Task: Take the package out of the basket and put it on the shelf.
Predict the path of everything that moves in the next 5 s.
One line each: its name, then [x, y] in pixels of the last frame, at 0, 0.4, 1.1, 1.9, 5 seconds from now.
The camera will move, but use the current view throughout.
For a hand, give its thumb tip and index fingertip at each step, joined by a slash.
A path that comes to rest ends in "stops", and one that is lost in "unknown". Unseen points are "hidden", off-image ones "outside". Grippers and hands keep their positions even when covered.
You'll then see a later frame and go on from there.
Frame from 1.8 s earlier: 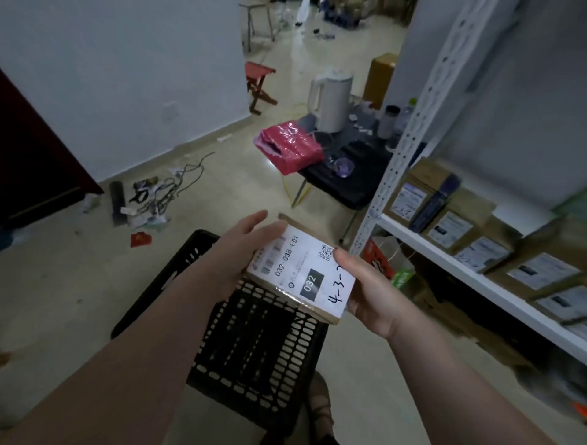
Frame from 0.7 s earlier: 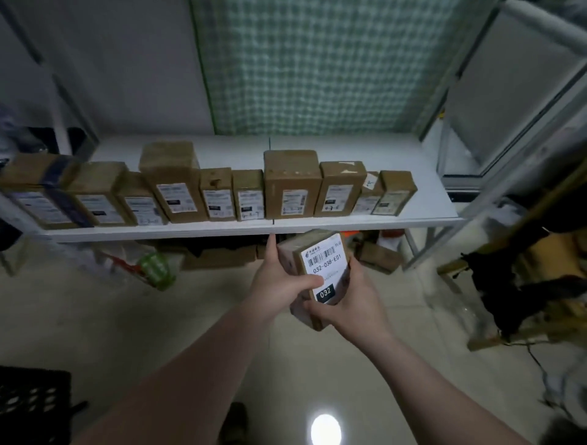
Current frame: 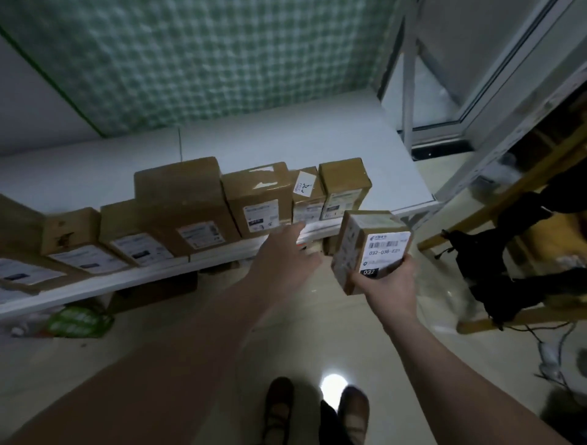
small cardboard package with white 032 label: [371, 250] [410, 195] [387, 189] [382, 182] hidden
left hand: [322, 252]/[307, 218] [353, 217]/[349, 180] [337, 226]/[341, 190] [343, 229]/[341, 189] [182, 305]/[181, 297]
right hand: [349, 275]/[387, 258] [388, 220]/[423, 207] [378, 214]/[396, 198] [376, 207]/[387, 196] [213, 266]/[177, 262]

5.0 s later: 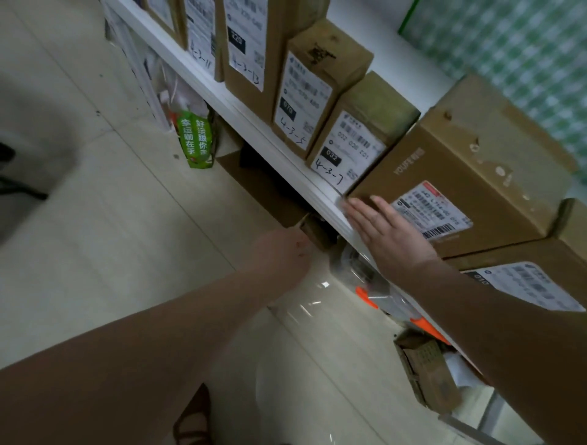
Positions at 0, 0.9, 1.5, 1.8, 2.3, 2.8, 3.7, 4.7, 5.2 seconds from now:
left hand: [304, 247]/[306, 236] [217, 190]/[224, 173] [206, 139]/[209, 132] [187, 114]/[189, 105] [148, 76]/[152, 72] [118, 56]/[127, 57] [70, 30]/[87, 32] [74, 26]/[89, 30] [94, 32]/[108, 36]
right hand: [361, 248]/[347, 202] [303, 181]/[278, 137] [291, 160]/[259, 120] [290, 153]/[249, 118] [240, 97]/[199, 61] [224, 86]/[189, 53] [133, 9]/outside [160, 23]/outside [171, 50]/[144, 11]

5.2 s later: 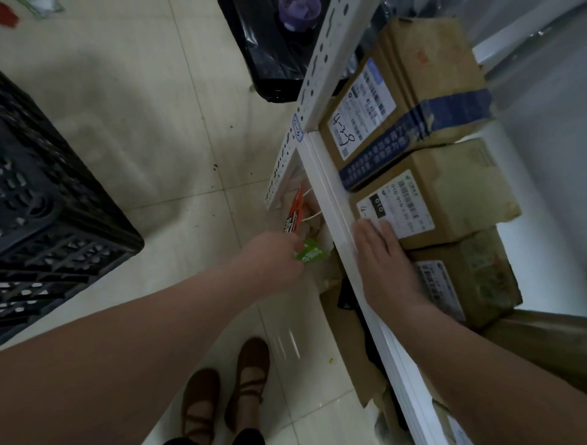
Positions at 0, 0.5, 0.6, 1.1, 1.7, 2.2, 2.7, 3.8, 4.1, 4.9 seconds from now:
left hand: [299, 256]/[303, 240] [314, 303]/[318, 283] [318, 311]/[320, 292] [336, 369]/[339, 345] outside outside outside unknown
right hand: [356, 264]/[349, 221] [370, 302]/[363, 262] [379, 323]/[373, 285] [401, 397]/[400, 360] outside outside outside unknown

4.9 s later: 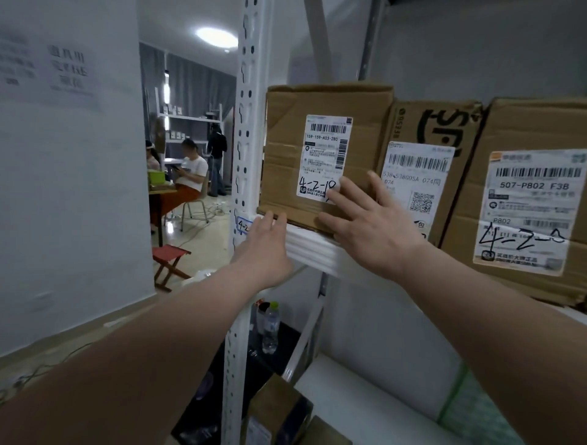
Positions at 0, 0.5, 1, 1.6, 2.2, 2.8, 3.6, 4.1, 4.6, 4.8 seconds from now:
left hand: [286, 256]/[281, 208] [314, 272]/[313, 212] [342, 280]/[345, 214] [453, 309]/[486, 231] outside unknown
right hand: [333, 228]/[325, 218] [355, 235]/[346, 209] [398, 243]/[380, 203] [543, 279]/[514, 222] outside unknown

